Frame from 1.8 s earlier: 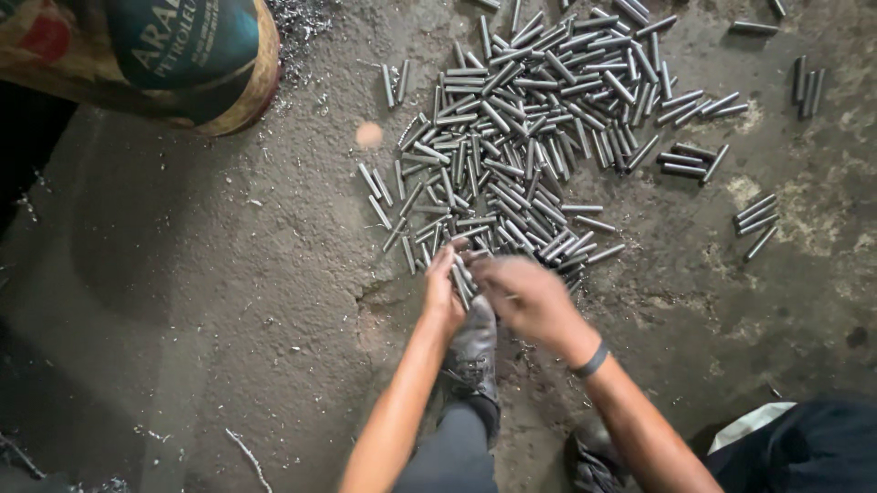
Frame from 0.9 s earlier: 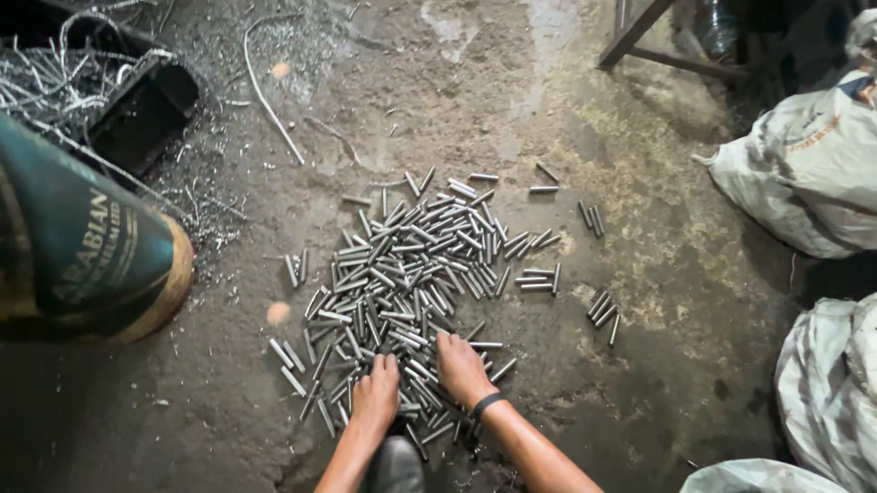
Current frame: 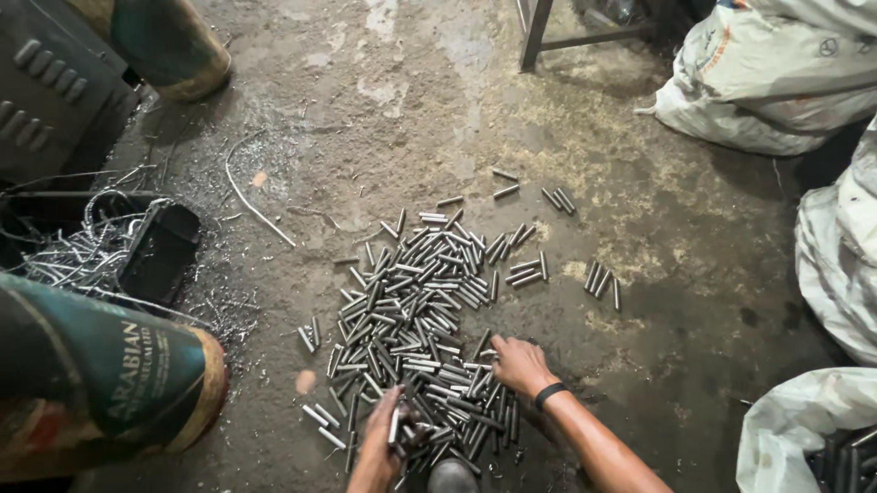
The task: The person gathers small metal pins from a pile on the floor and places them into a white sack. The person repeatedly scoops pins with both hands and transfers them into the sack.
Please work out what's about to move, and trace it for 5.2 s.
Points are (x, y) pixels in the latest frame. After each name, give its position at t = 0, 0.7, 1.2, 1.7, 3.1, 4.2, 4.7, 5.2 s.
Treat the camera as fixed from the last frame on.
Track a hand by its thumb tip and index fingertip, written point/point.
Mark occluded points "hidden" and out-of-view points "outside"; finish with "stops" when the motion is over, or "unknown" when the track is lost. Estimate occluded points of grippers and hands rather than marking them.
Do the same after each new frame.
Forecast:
handful of metal pins: (401, 423) (434, 393) (466, 383) (472, 372) (457, 384) (484, 389) (485, 389) (572, 369)
handful of metal pins: (493, 356) (480, 370) (525, 377) (532, 385) (497, 385) (542, 371) (544, 364) outside
left hand: (394, 392)/(401, 392) (457, 392)/(450, 390) (468, 407)/(476, 377) (479, 383)/(477, 365) (474, 390)/(471, 382) (487, 416)/(495, 391) (485, 402)/(486, 381) (586, 405)/(575, 385)
right hand: (498, 362)/(497, 347) (486, 384)/(491, 370) (521, 358)/(521, 371) (527, 369)/(521, 375) (492, 394)/(509, 391) (533, 370)/(527, 366) (528, 364)/(532, 365) outside

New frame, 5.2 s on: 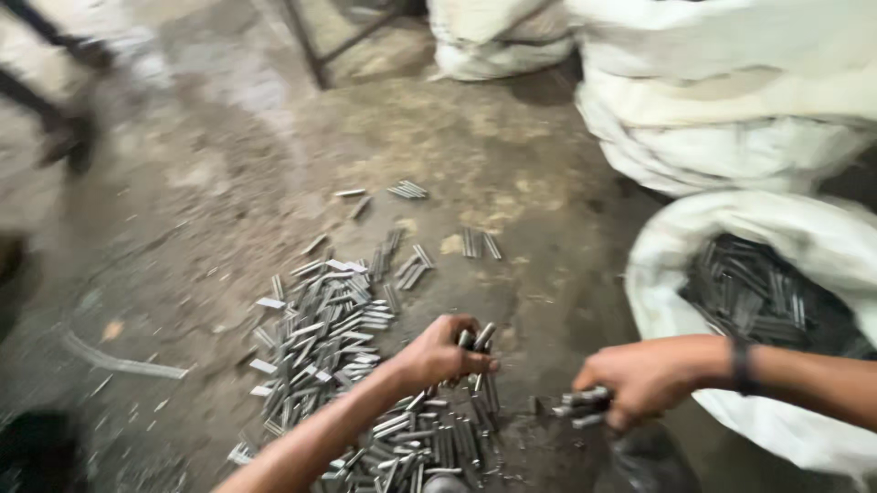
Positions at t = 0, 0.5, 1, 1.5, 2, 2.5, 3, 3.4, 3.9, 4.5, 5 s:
handful of metal pins: (476, 340) (658, 271) hidden hidden hidden hidden hidden hidden hidden hidden hidden
handful of metal pins: (582, 407) (753, 320) hidden hidden hidden hidden hidden hidden hidden hidden hidden
handful of metal pins: hidden hidden hidden hidden (429, 381) (424, 385) (421, 378) (421, 393) (397, 372) (415, 401) (394, 376)
handful of metal pins: hidden hidden hidden hidden (505, 364) (506, 358) (495, 398) (489, 390) (444, 395) (475, 397) (426, 409)
left hand: (500, 365)/(487, 352) (658, 293)/(654, 259) (393, 392)/(387, 374) (423, 392)/(423, 376) (430, 393)/(431, 380) (431, 394)/(427, 378) (426, 393)/(422, 384) (416, 404)/(416, 400) (413, 379)/(410, 365) (414, 403)/(413, 399) (406, 389)/(390, 374)
right hand: (618, 431)/(610, 419) (760, 335)/(757, 319) (455, 371)/(461, 359) (457, 354)/(461, 337) (494, 352)/(490, 343) (485, 363)/(497, 359) (492, 420)/(502, 388) (484, 400)/(496, 388) (454, 408)/(448, 398) (469, 395)/(467, 404) (433, 424)/(428, 412)

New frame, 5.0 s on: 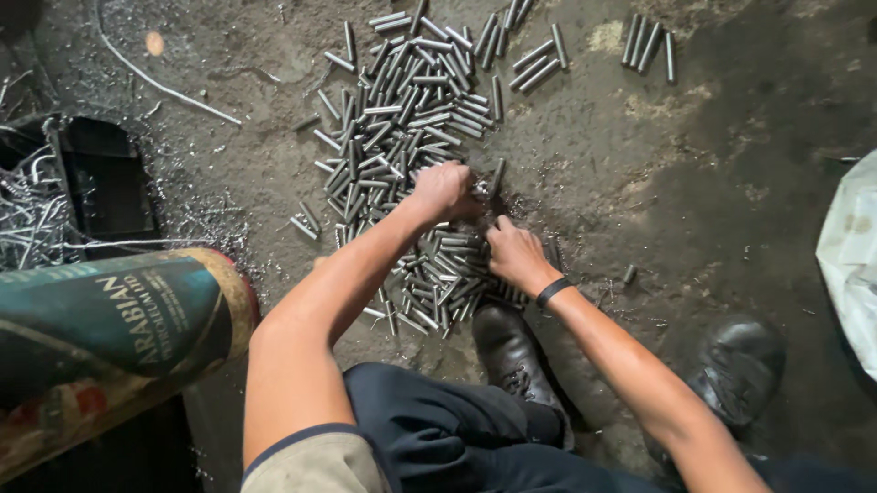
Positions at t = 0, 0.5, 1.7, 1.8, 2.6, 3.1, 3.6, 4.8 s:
open white sack of pins: (850, 253) (850, 253) (850, 253) (850, 253) (850, 253) (850, 253) outside outside
handful of metal pins: (469, 192) (465, 188) (452, 188) (447, 189) (451, 185) (528, 181) hidden hidden
handful of metal pins: (495, 236) (489, 236) (464, 220) (469, 227) (471, 268) (576, 272) hidden hidden
left hand: (479, 209)/(465, 188) (470, 210)/(457, 187) (454, 203)/(445, 184) (452, 203)/(441, 187) (445, 199)/(437, 186) (541, 201)/(524, 198) outside (772, 336)/(763, 331)
right hand: (498, 252)/(496, 238) (494, 251)/(496, 238) (461, 238)/(461, 228) (463, 238)/(462, 230) (474, 277)/(473, 270) (607, 288)/(596, 268) outside outside

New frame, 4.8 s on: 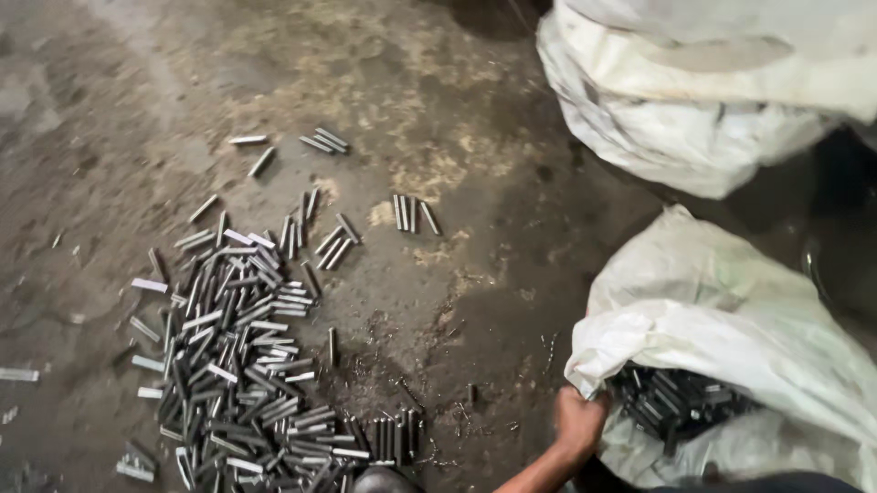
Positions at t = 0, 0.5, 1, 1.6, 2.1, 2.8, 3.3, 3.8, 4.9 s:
open white sack of pins: (719, 363) (746, 322) (798, 314) (833, 323) (650, 345) stops
handful of metal pins: hidden hidden hidden hidden hidden hidden (325, 390) (300, 408) (298, 399)
handful of metal pins: hidden hidden hidden hidden hidden (348, 346) (399, 363) (350, 372) (341, 392)
left hand: (605, 392)/(600, 389) (644, 339)/(636, 336) (711, 342)/(677, 351) (424, 307)/(414, 269) (222, 411)/(212, 403) (345, 409)/(344, 398) (337, 392)/(334, 378) (296, 368)/(325, 384) (292, 401)/(288, 397)
right hand: (742, 436)/(722, 430) (848, 383)/(816, 379) (845, 411)/(806, 405) (829, 459)/(834, 490) (435, 376)/(427, 361) (356, 357)/(358, 344) (376, 375)/(403, 364) (330, 341)/(328, 357) (352, 397)/(353, 386)

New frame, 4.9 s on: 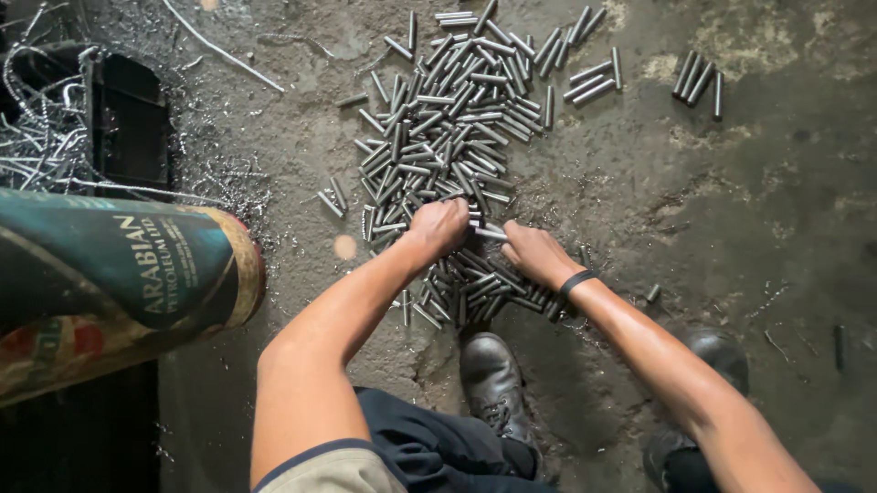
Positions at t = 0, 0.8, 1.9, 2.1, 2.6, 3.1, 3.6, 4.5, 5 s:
handful of metal pins: (466, 219) (509, 259) hidden hidden hidden hidden hidden hidden hidden
handful of metal pins: (499, 236) (608, 225) hidden hidden hidden hidden hidden hidden hidden
handful of metal pins: hidden hidden hidden hidden hidden (536, 288) (553, 303) (479, 273) (476, 286)
handful of metal pins: hidden hidden hidden hidden (744, 304) (613, 258) (635, 271) (584, 301) (601, 294)
left hand: (462, 218)/(459, 213) (515, 263)/(504, 263) outside (573, 206)/(568, 181) (545, 301)/(537, 259) (552, 294)/(545, 281) (561, 309)/(547, 290) (487, 278)/(489, 261) (484, 294)/(476, 274)
right hand: (507, 245)/(510, 237) (620, 239)/(584, 229) outside (826, 361)/(863, 328) (752, 301)/(743, 293) (592, 262)/(609, 260) (629, 261)/(621, 267) (592, 312)/(600, 296) (585, 295)/(582, 296)

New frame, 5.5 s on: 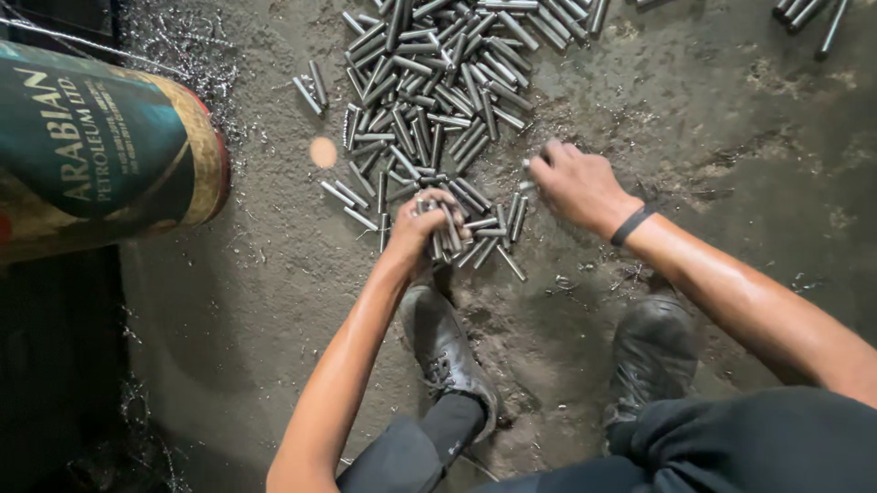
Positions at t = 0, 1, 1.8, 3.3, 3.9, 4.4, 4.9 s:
handful of metal pins: (441, 226) (450, 169) (480, 216) (486, 246) (500, 212) outside hidden
handful of metal pins: (534, 171) (512, 215) (561, 234) (578, 266) (564, 279) outside hidden
left hand: (447, 214)/(453, 202) (466, 183)/(450, 160) (486, 231)/(491, 206) (484, 265)/(496, 238) (515, 200)/(508, 166) outside (501, 45)/(489, 20)
right hand: (550, 186)/(542, 169) (538, 237)/(519, 220) (553, 257)/(548, 233) (556, 267)/(553, 247) (556, 284)/(555, 269) outside outside

